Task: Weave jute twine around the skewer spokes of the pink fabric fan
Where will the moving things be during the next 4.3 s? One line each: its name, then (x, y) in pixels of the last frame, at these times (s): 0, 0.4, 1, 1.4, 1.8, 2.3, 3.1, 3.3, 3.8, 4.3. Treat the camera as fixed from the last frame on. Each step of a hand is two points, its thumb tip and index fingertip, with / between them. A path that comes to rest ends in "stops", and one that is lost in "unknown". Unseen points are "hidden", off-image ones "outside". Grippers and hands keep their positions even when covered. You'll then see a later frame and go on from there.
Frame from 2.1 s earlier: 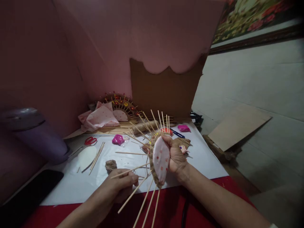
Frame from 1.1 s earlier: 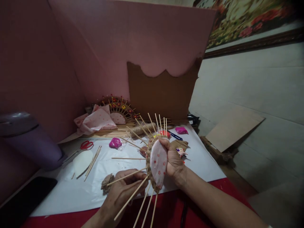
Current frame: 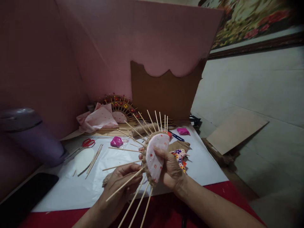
pink fabric fan with skewer spokes: (155, 156) (156, 155) (156, 154) (158, 151) (163, 145) (164, 144) (166, 143) (168, 142) (163, 147) (160, 148)
small ball of jute twine: (106, 181) (109, 180) (109, 181) (108, 180) (108, 179) (110, 179) (115, 187) (115, 186) stops
left hand: (143, 173)/(141, 172) (147, 173)/(144, 173) (145, 170)/(142, 175) (146, 173)/(145, 173) (144, 176)/(144, 175) (134, 190)/(135, 190) (147, 200)/(155, 197) (140, 201)/(146, 196) (154, 168)/(153, 178) (157, 165)/(160, 159)
right hand: (154, 149)/(145, 149) (155, 146)/(145, 147) (155, 145)/(144, 147) (157, 143)/(147, 144) (162, 137)/(155, 137) (163, 137)/(156, 136) (165, 136)/(160, 135) (166, 135)/(162, 134) (162, 139)/(154, 138) (160, 140)/(152, 141)

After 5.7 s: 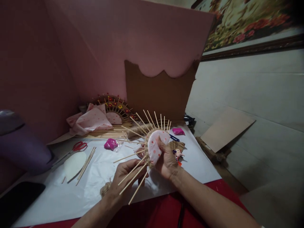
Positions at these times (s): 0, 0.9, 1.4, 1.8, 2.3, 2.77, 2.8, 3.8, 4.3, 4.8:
small ball of jute twine: (105, 189) (105, 189) (105, 190) (105, 189) (105, 190) (105, 193) (105, 193) (105, 197) (105, 196) (103, 197)
left hand: (147, 166)/(149, 170) (146, 169)/(145, 172) (142, 164)/(143, 154) (145, 166)/(145, 152) (142, 164)/(143, 158) (142, 166)/(144, 155) (142, 166)/(144, 156) (148, 168)/(146, 163) (146, 165)/(148, 163) (140, 161)/(141, 165)
right hand: (157, 138)/(151, 139) (152, 142)/(149, 143) (153, 141)/(150, 143) (153, 142)/(148, 144) (153, 141)/(149, 144) (153, 142)/(148, 145) (153, 142)/(148, 145) (153, 143)/(148, 145) (158, 141)/(148, 143) (156, 148)/(152, 151)

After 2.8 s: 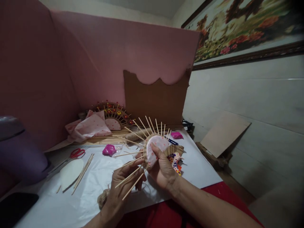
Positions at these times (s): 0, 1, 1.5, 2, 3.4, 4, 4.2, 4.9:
pink fabric fan with skewer spokes: (155, 149) (156, 151) (159, 149) (158, 149) (144, 204) (132, 217) (133, 216) (135, 209)
left hand: (141, 169)/(143, 159) (147, 170)/(145, 166) (145, 168)/(147, 166) (139, 164)/(140, 168) (126, 161)/(126, 163) (132, 163)/(132, 167) stops
right hand: (152, 145)/(146, 148) (152, 146)/(146, 148) (156, 143)/(146, 145) (154, 150)/(151, 153) (139, 177)/(138, 164) (130, 178)/(134, 169) (131, 177)/(134, 162) (132, 176)/(136, 167)

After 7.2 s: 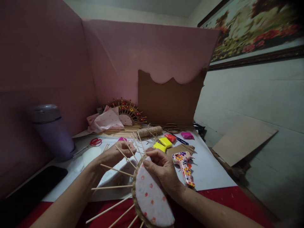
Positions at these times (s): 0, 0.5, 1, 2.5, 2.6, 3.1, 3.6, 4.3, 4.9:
small ball of jute twine: hidden (109, 167) (112, 162) (120, 159) (120, 159) hidden hidden hidden hidden
left hand: (136, 151)/(134, 154) (123, 133)/(117, 141) (126, 141)/(123, 145) (133, 134)/(130, 137) (135, 141)/(132, 143) (141, 160)/(141, 165) (142, 163)/(141, 169) (137, 157)/(138, 164) (137, 157)/(137, 164)
right hand: (146, 162)/(149, 156) (146, 162)/(148, 157) (148, 158)/(150, 153) (146, 161)/(148, 155) (146, 159)/(149, 155) (148, 157)/(149, 153) (147, 156)/(146, 153) (150, 153)/(148, 159) (148, 156)/(149, 160)

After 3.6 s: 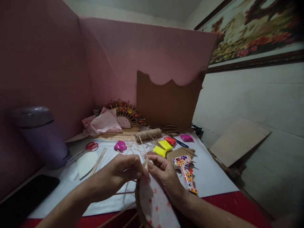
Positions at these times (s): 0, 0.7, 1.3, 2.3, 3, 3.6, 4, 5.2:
pink fabric fan with skewer spokes: (154, 200) (157, 202) (157, 205) (158, 205) (160, 202) (160, 204) (159, 206) (160, 202)
left hand: (144, 172)/(143, 179) (139, 165)/(140, 173) (138, 165)/(139, 173) (138, 136)/(137, 139) (128, 161)/(124, 166) (140, 161)/(142, 159) (146, 174)/(145, 176) (147, 176)/(151, 173)
right hand: (149, 163)/(147, 159) (151, 159)/(149, 166) (149, 162)/(151, 167) (150, 162)/(152, 167) (153, 159)/(155, 164) (154, 159)/(155, 163) (153, 159)/(154, 164) (154, 158)/(155, 162)

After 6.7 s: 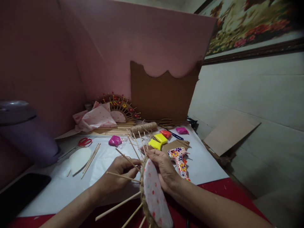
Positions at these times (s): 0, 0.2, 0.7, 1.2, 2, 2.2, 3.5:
left hand: (140, 169)/(147, 173) (140, 167)/(147, 167) (139, 172)/(145, 170) (136, 172)/(139, 173) (143, 169)/(145, 175) (143, 168)/(143, 176) (143, 163)/(140, 170)

